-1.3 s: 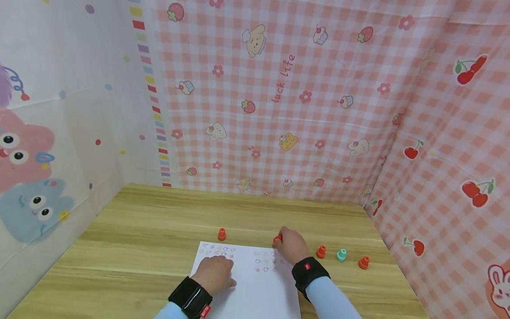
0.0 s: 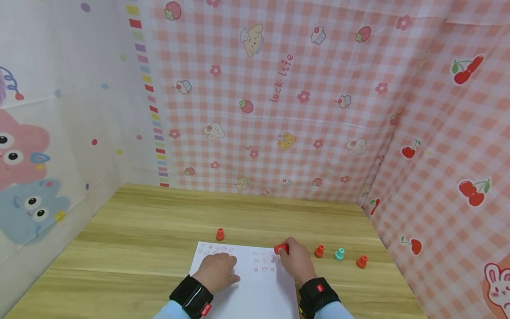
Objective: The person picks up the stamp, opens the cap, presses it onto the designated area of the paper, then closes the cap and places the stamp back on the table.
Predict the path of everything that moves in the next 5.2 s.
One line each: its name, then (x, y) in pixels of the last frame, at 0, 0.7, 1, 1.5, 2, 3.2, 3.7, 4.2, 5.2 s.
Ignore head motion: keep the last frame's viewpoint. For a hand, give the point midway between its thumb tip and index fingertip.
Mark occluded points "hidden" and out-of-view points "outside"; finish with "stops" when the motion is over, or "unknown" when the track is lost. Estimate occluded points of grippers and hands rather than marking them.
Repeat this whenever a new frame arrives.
small red stamp: (281, 248) (273, 256) (267, 259) (256, 261) (255, 260) (258, 261) (268, 254) (278, 252) (283, 264)
red stamp cap: (277, 250) (268, 258) (262, 260) (251, 261) (249, 261) (251, 261) (249, 257) stops
left hand: (235, 270) (242, 263) (246, 261) (249, 258) (250, 261) (255, 262) (253, 257) stops
right hand: (278, 244) (270, 251) (264, 253) (254, 255) (251, 255) (255, 256) (266, 248) (275, 246) (279, 262)

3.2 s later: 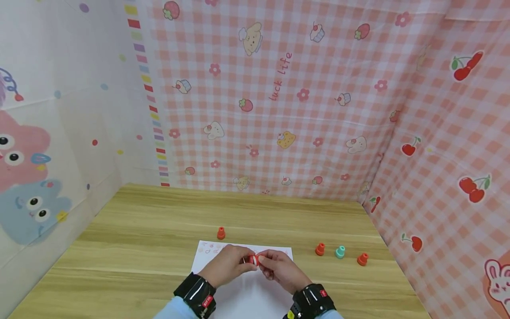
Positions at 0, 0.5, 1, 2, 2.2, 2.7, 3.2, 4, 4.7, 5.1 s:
small red stamp: (258, 260) (268, 253) (278, 250) (284, 262) stops
right hand: (255, 254) (266, 247) (275, 244) (280, 260) stops

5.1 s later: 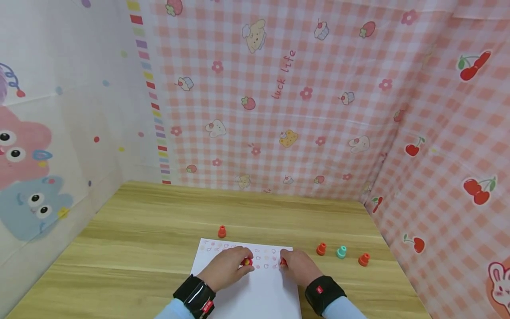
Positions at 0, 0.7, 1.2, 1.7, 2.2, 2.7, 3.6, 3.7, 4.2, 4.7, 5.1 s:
small red stamp: (283, 262) (283, 262) (284, 263) (285, 261) (287, 247) (283, 248) (264, 257) stops
red stamp cap: (248, 262) (248, 262) (248, 263) (247, 262) (247, 261) (248, 258) (255, 256) stops
right hand: (278, 260) (278, 260) (278, 260) (279, 257) (280, 244) (277, 244) (260, 252) stops

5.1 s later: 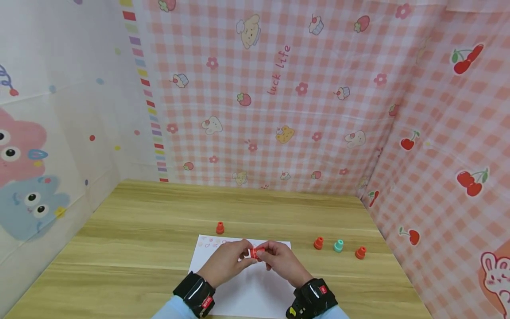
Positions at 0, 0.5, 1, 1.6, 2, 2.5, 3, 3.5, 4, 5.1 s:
small red stamp: (258, 252) (258, 252) (261, 253) (297, 251) (313, 254) (319, 255) (320, 255) hidden hidden (320, 258)
red stamp cap: (253, 253) (252, 254) (257, 254) (293, 256) hidden hidden hidden hidden hidden (319, 263)
left hand: (254, 253) (254, 252) (252, 252) (235, 262) (233, 264) (233, 265) (233, 264) (233, 265) (231, 266) (227, 266)
right hand: (255, 248) (255, 248) (258, 248) (290, 249) (310, 250) (316, 252) (316, 254) (309, 246) (290, 242) (249, 230)

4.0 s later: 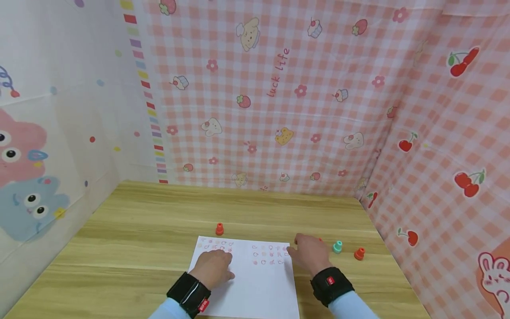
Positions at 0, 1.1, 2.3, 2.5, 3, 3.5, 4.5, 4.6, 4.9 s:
small red stamp: (219, 229) (219, 229) (219, 229) (220, 226) hidden hidden hidden (269, 225) (274, 226)
left hand: (230, 267) (226, 267) (222, 268) (220, 269) (218, 269) (222, 268) (229, 265) stops
right hand: (289, 243) (249, 232) (224, 223) (221, 223) (222, 226) (237, 222) (266, 223) (267, 223) (271, 227)

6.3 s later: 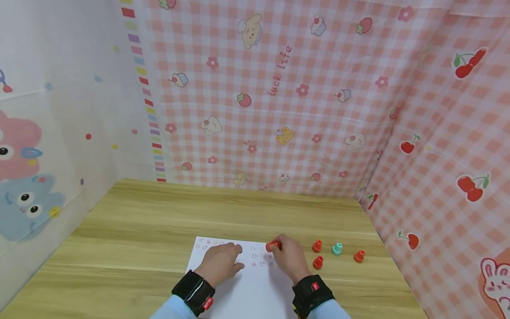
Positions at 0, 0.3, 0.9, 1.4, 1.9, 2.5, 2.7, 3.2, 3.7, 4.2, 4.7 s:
small red stamp: (274, 245) (268, 249) (256, 252) (254, 252) (257, 255) (262, 249) (266, 247) (273, 247) (285, 253) (289, 258) (288, 259)
red stamp cap: (269, 247) (262, 251) (251, 253) (250, 253) (250, 256) (247, 252) stops
left hand: (241, 256) (247, 251) (252, 248) (253, 251) (254, 252) (250, 252) stops
right hand: (270, 241) (264, 245) (253, 246) (251, 248) (254, 249) (262, 244) (265, 241) (271, 239) (281, 248) (284, 255) (283, 256)

